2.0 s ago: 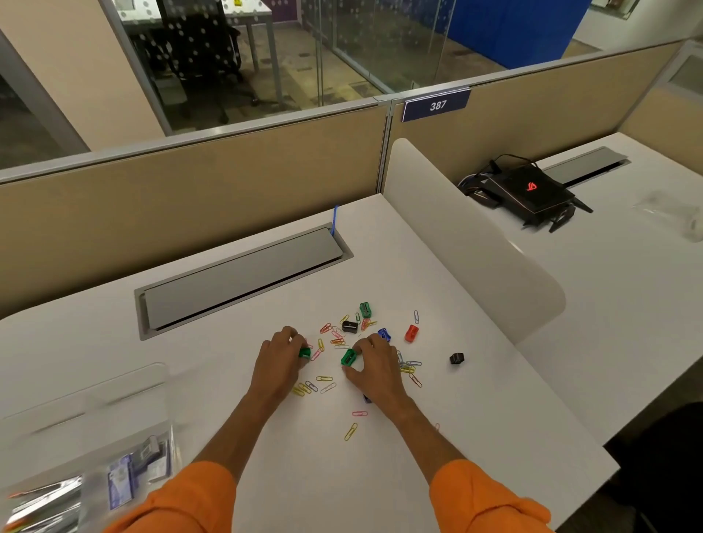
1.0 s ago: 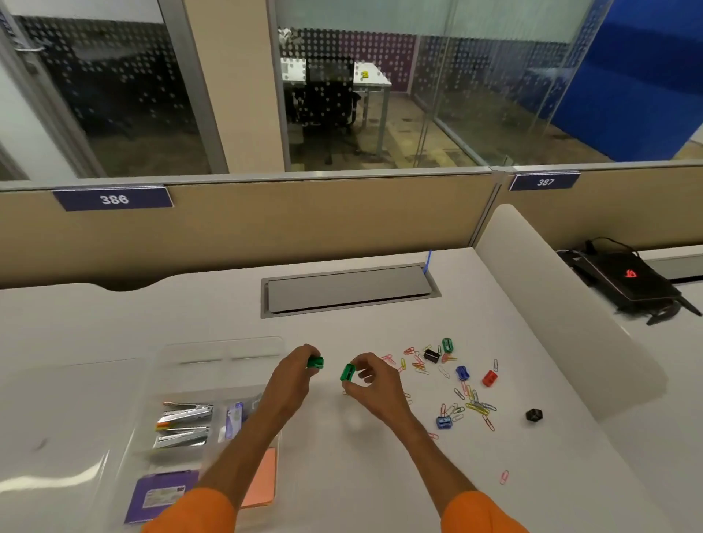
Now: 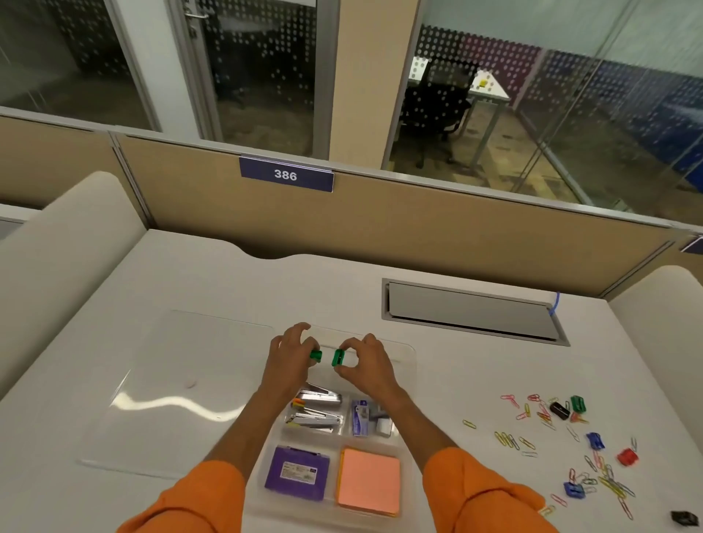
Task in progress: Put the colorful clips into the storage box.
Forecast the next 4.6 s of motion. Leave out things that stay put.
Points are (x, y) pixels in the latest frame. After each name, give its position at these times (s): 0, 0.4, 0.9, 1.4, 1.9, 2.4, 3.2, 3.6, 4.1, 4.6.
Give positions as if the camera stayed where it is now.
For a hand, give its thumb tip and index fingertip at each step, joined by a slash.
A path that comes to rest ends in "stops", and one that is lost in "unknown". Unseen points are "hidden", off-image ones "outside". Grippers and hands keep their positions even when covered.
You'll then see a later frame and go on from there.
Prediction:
blue plastic clip: (574, 490) (574, 490) (574, 490) (574, 490) (574, 490) (573, 489) (561, 479) (557, 471) (545, 445) (497, 413)
blue plastic clip: (595, 441) (595, 441) (595, 441) (595, 441) (595, 441) (595, 441) (604, 439) (607, 437) (608, 438) (553, 420)
left hand: (309, 372)/(311, 356) (307, 353)/(312, 337) (403, 368)/(406, 350) (530, 423)/(534, 406) (595, 507)/(579, 474) (600, 508)/(578, 476) (590, 491)/(577, 473) (587, 482)/(575, 466) (574, 460)/(566, 446) (526, 430)/(517, 418)
right hand: (333, 366)/(340, 347) (349, 360)/(356, 341) (459, 381)/(467, 364) (595, 448)/(604, 434) (628, 470)/(633, 450) (613, 459)/(605, 430) (610, 455)/(608, 433) (609, 449)/(609, 430) (605, 449)/(611, 431) (551, 432)/(555, 413)

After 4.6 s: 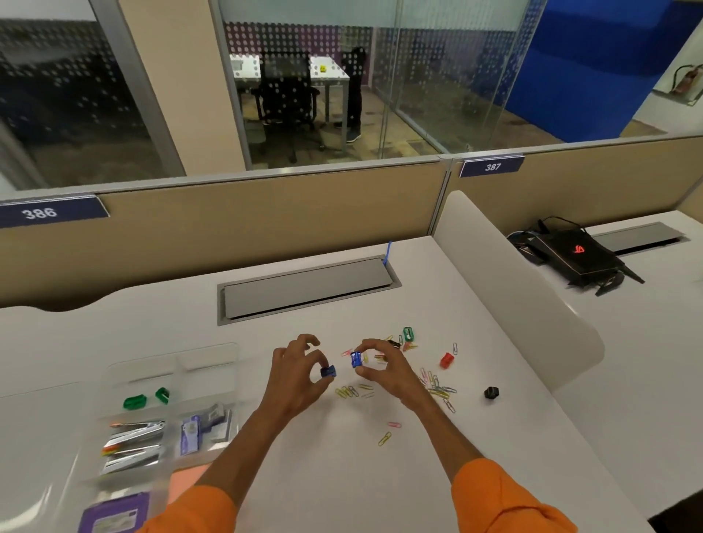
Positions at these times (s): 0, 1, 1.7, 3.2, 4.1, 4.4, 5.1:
blue plastic clip: (328, 371) (146, 388) stops
blue plastic clip: (356, 359) (164, 377) (157, 376) stops
black plastic clip: (393, 344) (393, 344) (393, 344) (393, 344) (394, 348) (391, 351) (308, 354)
red plastic clip: (447, 359) (447, 359) (447, 359) (447, 359) (444, 359) (432, 352) (340, 352)
left hand: (334, 378)/(326, 371) (122, 397)/(115, 392) (114, 377)/(114, 362) (389, 356)/(381, 345) (402, 351)/(386, 345) (396, 357)/(388, 343) (307, 364)/(302, 348)
right hand: (357, 371)/(357, 352) (144, 390)/(148, 371) (160, 369)/(169, 349) (443, 363)/(457, 354) (438, 364)/(448, 356) (426, 359)/(435, 347) (329, 363)/(336, 342)

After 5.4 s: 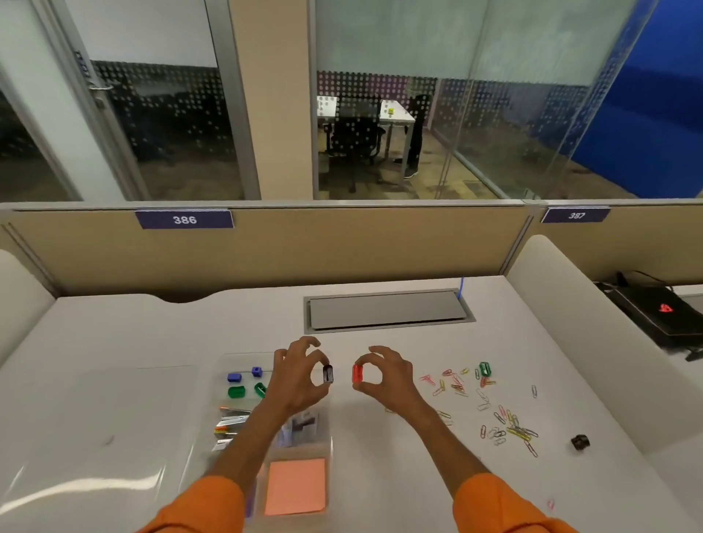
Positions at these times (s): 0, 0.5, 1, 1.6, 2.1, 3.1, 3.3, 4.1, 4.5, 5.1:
black plastic clip: (327, 374) (242, 379) (242, 387) (250, 395) stops
red plastic clip: (357, 374) (277, 380) (265, 378) (267, 389) stops
green plastic clip: (484, 369) (484, 369) (484, 369) (484, 369) (484, 369) (484, 369) (484, 369) (480, 371) (477, 371) (465, 359)
black plastic clip: (580, 442) (580, 442) (580, 442) (580, 442) (580, 442) (580, 442) (580, 442) (579, 440) (578, 439) (554, 413)
left hand: (332, 382)/(328, 366) (240, 389)/(235, 371) (236, 391)/(232, 370) (240, 379)/(241, 357) (349, 374)/(351, 356) (492, 406)/(490, 379) (495, 400)/(492, 372) (470, 373)/(491, 369) (473, 370)/(488, 368) (465, 363)/(472, 354)
right hand: (353, 383)/(358, 364) (264, 391)/(269, 369) (253, 383)/(258, 363) (284, 370)/(287, 349) (401, 383)/(405, 363) (577, 459)/(592, 433) (582, 460)/(586, 433) (578, 451)/(578, 437) (576, 446)/(578, 433) (547, 419)/(553, 407)

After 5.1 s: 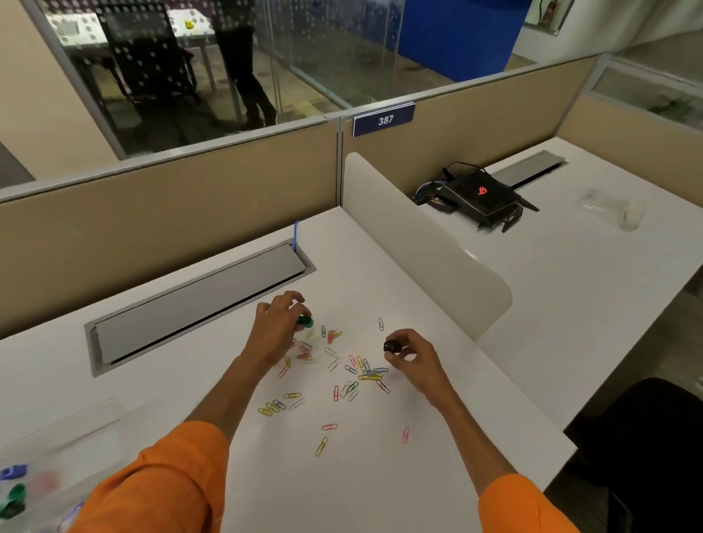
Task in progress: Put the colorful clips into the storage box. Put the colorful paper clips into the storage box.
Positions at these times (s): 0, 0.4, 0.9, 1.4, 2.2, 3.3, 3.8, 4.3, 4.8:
green plastic clip: (305, 321) (250, 343) (95, 419) outside outside stops
black plastic clip: (392, 346) (341, 358) (169, 411) (17, 475) outside stops
bunch of colorful paper clips: (341, 369) (341, 369) (341, 369) (341, 369) (341, 369) (341, 369) (341, 369) (341, 369) (311, 366)
left hand: (299, 331)/(305, 317) (239, 358)/(241, 342) (66, 450)/(66, 429) outside outside (208, 416)/(202, 389) (263, 409)/(254, 380) (257, 417)/(213, 382) (273, 408)/(225, 374)
right hand: (384, 359)/(387, 344) (328, 376)/(331, 359) (149, 439)/(153, 416) outside outside (286, 394)/(292, 364) (359, 383)/(371, 355) (363, 370)/(393, 335) (344, 353)/(367, 318)

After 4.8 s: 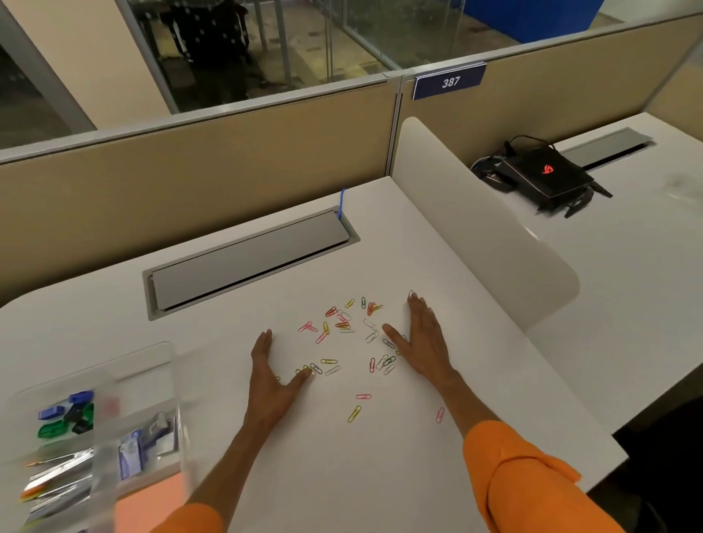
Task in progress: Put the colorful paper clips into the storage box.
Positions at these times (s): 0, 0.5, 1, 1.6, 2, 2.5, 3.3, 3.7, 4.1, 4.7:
bunch of colorful paper clips: (349, 335) (342, 320) (343, 317) (338, 324) (340, 336) (322, 357) (322, 360) hidden hidden hidden
left hand: (312, 370)/(269, 332) (343, 344)/(311, 306) (351, 340)/(328, 301) (322, 328)/(314, 296) (323, 339)/(323, 304) (272, 385)/(275, 358) (299, 354)/(302, 347) (296, 355)/(296, 347) (295, 357)/(295, 349) (318, 364)/(318, 355)
right hand: (386, 327)/(411, 295) (363, 327)/(371, 293) (354, 320)/(360, 289) (338, 339)/(345, 300) (330, 346)/(337, 305) (318, 368)/(320, 324) (312, 366)/(309, 341) (316, 352)/(320, 351) (334, 344)/(333, 346) (340, 342)/(340, 341)

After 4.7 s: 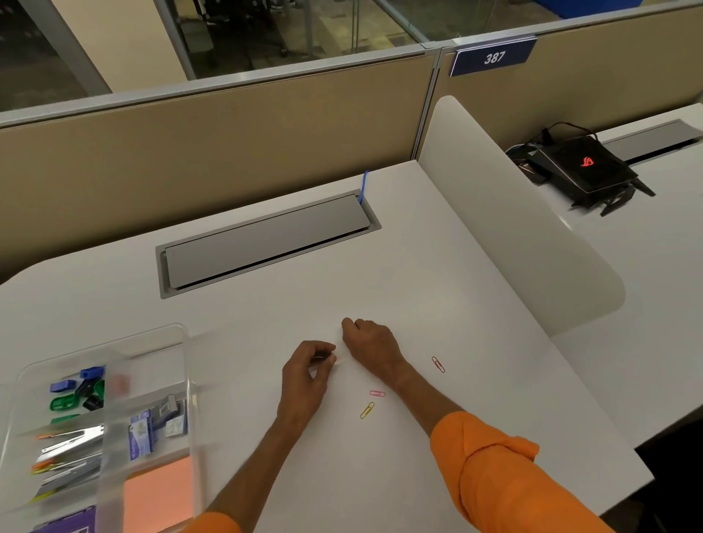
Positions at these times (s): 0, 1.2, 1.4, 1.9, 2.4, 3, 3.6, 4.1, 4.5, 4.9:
bunch of colorful paper clips: hidden (450, 375) (454, 373) (457, 381) (454, 379) (450, 380) (434, 361) (404, 351) (405, 344) (395, 340)
left hand: (333, 358)/(333, 349) (411, 387)/(398, 335) (419, 371)/(416, 330) (412, 347)/(406, 344) (419, 354)/(396, 355) (422, 351)/(394, 352) (385, 306)/(389, 340) (359, 301)/(375, 336) (355, 304)/(385, 315) (345, 301)/(379, 305)
right hand: (355, 335)/(356, 335) (445, 338)/(456, 348) (450, 336)/(464, 351) (454, 344)/(468, 361) (453, 342)/(467, 360) (448, 342)/(462, 360) (443, 323)/(452, 344) (426, 309)/(425, 335) (445, 310)/(423, 312) (430, 310)/(405, 298)

